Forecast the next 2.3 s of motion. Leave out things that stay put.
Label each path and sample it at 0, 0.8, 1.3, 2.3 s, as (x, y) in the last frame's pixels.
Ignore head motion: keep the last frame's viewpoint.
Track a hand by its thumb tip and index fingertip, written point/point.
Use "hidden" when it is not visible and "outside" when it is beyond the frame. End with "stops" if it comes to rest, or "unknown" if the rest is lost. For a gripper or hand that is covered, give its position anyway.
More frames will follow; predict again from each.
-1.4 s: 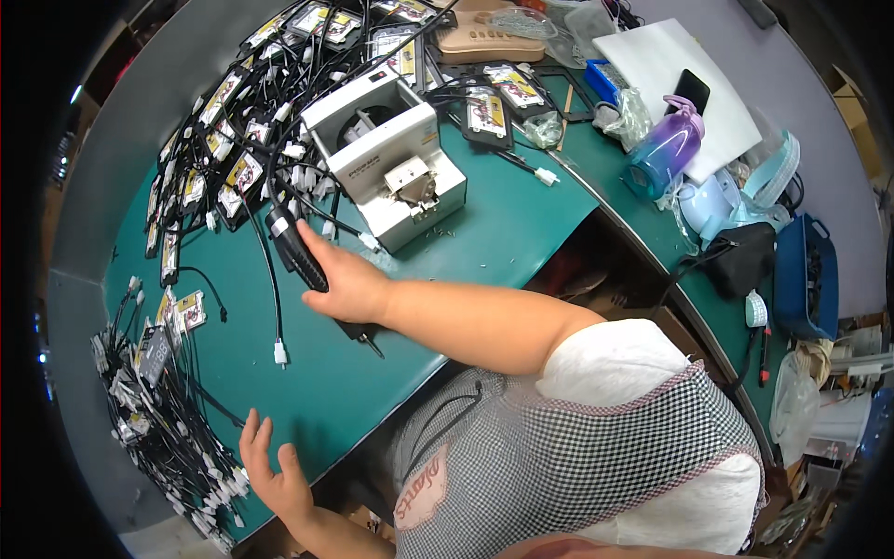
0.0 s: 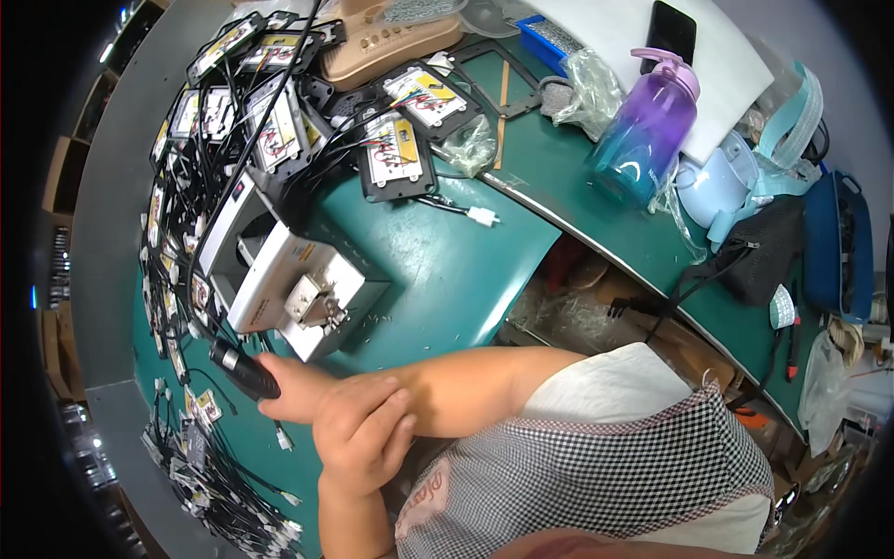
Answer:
black electric screwdriver: (265, 386) (300, 356) (305, 349) (297, 355)
bundle of display modules with black cables: (207, 468) (213, 494) (213, 480) (213, 482)
left hand: (406, 415)/(402, 398) (242, 452)/(209, 451) (226, 484)/(204, 474) (190, 303)/(169, 308)
right hand: (268, 404)/(260, 368) (280, 359)/(283, 336) (285, 353)/(283, 316) (284, 370)/(290, 320)

